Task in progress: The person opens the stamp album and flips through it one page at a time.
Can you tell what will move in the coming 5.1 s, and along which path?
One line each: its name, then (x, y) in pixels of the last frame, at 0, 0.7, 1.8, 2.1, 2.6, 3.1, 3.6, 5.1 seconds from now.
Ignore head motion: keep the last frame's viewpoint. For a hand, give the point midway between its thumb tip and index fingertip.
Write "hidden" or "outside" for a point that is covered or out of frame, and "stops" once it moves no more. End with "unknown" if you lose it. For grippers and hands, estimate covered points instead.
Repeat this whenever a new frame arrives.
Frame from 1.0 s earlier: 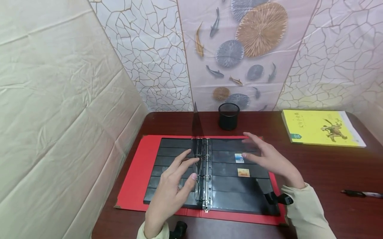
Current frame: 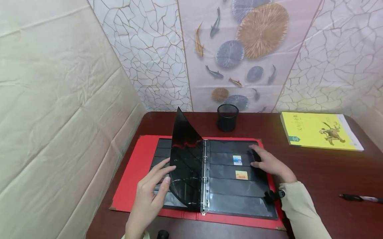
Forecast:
black stamp album page: (186, 163) (181, 165) (174, 169) (173, 171) (174, 173) (175, 172) stops
left hand: (177, 171) (163, 173) (150, 175) (147, 177) (151, 180) (157, 183) (168, 179) (187, 182)

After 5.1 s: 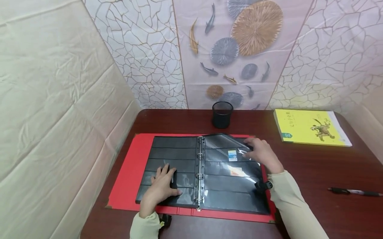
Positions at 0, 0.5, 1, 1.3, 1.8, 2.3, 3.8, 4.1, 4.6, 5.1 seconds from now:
black album page with blue and orange stamps: (232, 172) (233, 171) (232, 170) (232, 170) (231, 168) (229, 164) (218, 159) (216, 157) (208, 159) (199, 162)
left hand: (183, 179) (183, 179) (182, 178) (182, 178) (182, 179) (182, 179) (182, 179) (182, 179) (181, 178) (184, 163)
right hand: (246, 149) (249, 147) (255, 152) (258, 153) (256, 156) (252, 147) (224, 134) (224, 129) (213, 130) (200, 132)

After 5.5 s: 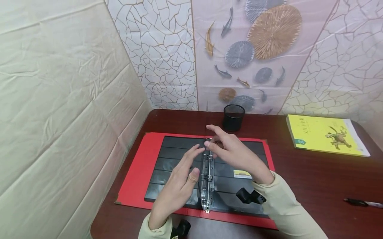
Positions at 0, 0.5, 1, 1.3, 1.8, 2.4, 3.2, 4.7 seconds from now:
black album page with blue and orange stamps: (207, 163) (197, 162) (190, 161) (186, 162) (182, 165) (180, 166) (180, 172) (181, 170)
left hand: (207, 157) (196, 157) (182, 157) (175, 159) (166, 163) (164, 165) (159, 171) (191, 172)
right hand: (209, 136) (223, 142) (236, 146) (244, 146) (254, 144) (253, 151) (253, 155) (254, 156)

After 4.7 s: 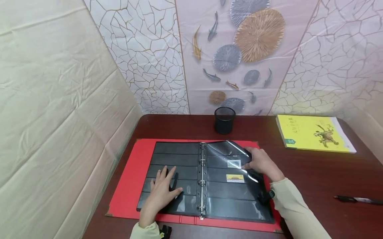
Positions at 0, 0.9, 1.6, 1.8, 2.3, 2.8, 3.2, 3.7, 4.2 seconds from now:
black album page with blue-green and yellow stamps: (234, 179) (235, 178) (235, 175) (235, 175) (234, 171) (229, 167) (224, 165) (215, 166) (201, 169)
right hand: (245, 157) (254, 154) (261, 159) (260, 159) (257, 155) (246, 145) (235, 139) (219, 133) (200, 129)

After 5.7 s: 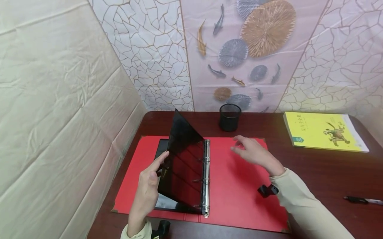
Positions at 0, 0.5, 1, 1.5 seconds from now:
black album page with blue-green and yellow stamps: (183, 167) (178, 168) (177, 171) (176, 173)
left hand: (167, 159) (157, 161) (154, 163) (156, 168)
right hand: (235, 145) (249, 149) (254, 153) (253, 154)

